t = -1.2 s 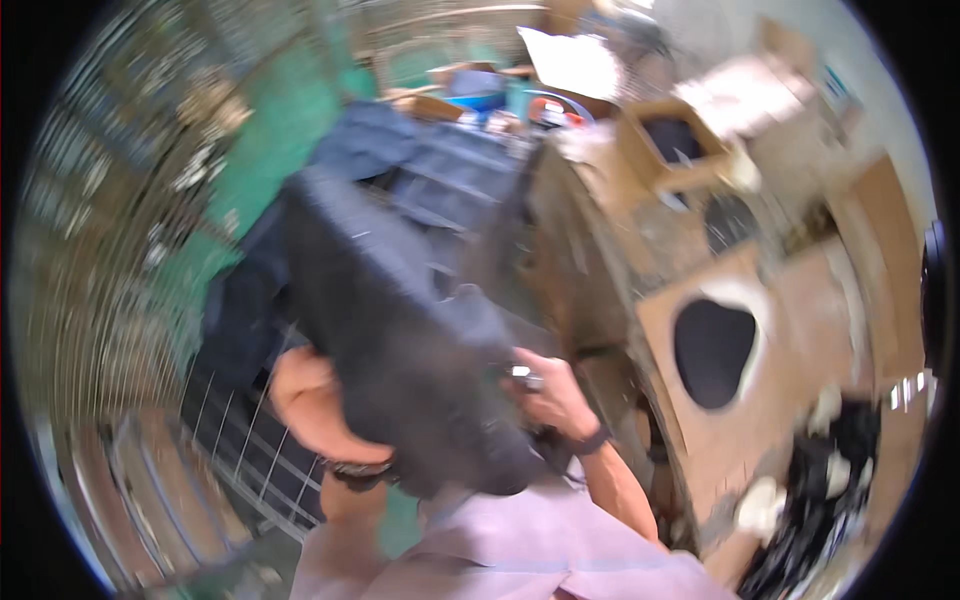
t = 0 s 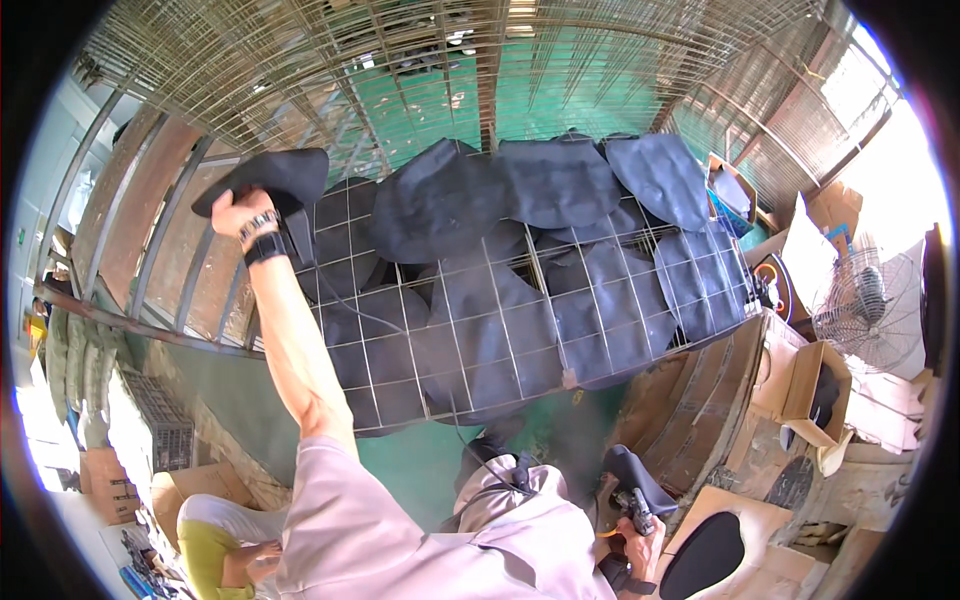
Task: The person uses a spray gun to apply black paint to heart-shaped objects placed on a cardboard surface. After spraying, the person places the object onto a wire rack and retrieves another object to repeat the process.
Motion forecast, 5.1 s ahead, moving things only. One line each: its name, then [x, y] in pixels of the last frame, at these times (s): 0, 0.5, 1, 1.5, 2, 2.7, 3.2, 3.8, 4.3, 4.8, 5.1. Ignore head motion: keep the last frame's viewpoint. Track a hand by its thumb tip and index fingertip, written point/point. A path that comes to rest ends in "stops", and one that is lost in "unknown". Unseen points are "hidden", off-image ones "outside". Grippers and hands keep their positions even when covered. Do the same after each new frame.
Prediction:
black fabric seat cover piece: [270, 177] [306, 237] [341, 256] stops
black heart-shaped seat cover piece: [633, 474] [632, 470] [648, 489] [639, 523] [700, 486] [708, 533] [713, 548] [709, 552] [662, 533] [686, 532] [698, 534]
metal spray gun: [638, 511] [635, 508] [643, 522] [649, 580] outside outside stops
left hand: [226, 194]/[231, 182] [321, 284]/[283, 289] [365, 270]/[340, 257] [663, 484]/[657, 481] [714, 523]/[723, 512] [729, 560]/[731, 555] [746, 553]/[742, 554] [742, 553]/[745, 551] [701, 515]/[709, 510] [734, 512]/[743, 510] [691, 536]/[699, 536]
right hand: [623, 523]/[628, 522] [622, 522]/[629, 521] [626, 529]/[632, 531] [634, 583]/[646, 574] outside [697, 577]/[723, 572] [737, 586]/[737, 582] [735, 587]/[732, 585] [696, 561]/[691, 561] [717, 557]/[713, 557] [721, 565]/[724, 568]

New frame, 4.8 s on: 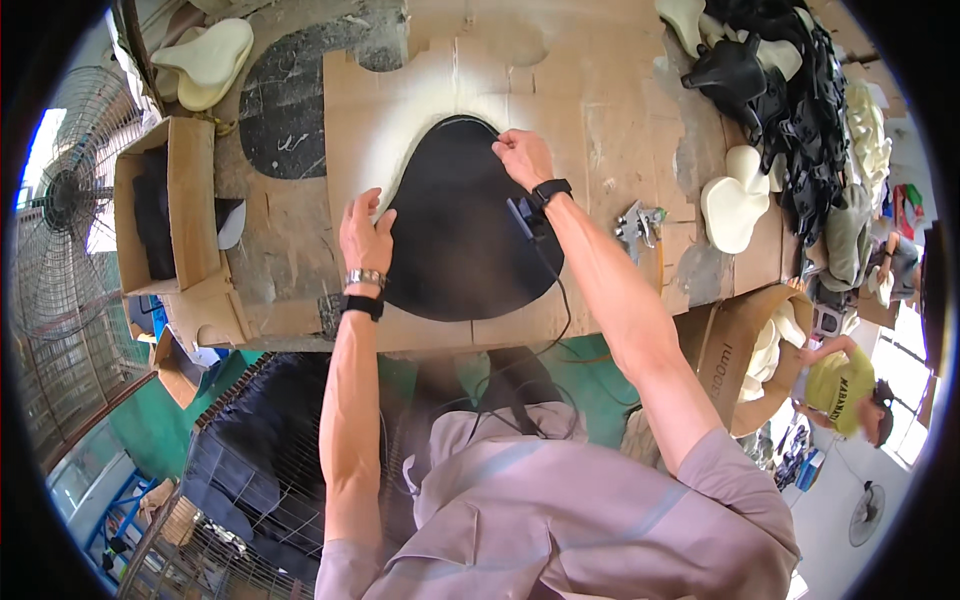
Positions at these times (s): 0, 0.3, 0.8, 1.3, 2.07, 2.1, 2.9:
metal spray gun: [634, 229] [634, 229] [634, 229] [634, 229] [646, 232] [640, 237] [655, 524]
left hand: [395, 215]/[384, 195] [457, 310]/[450, 296] [475, 318]/[445, 277] [487, 319]/[448, 271] [478, 296]/[431, 253] [477, 296]/[433, 255] [483, 317]/[464, 294]
right hand: [496, 144]/[500, 143] [505, 163]/[513, 142] [413, 308]/[389, 279] [495, 259]/[488, 225] [635, 250]/[646, 241] [635, 260]/[646, 252] [641, 526]/[664, 502]

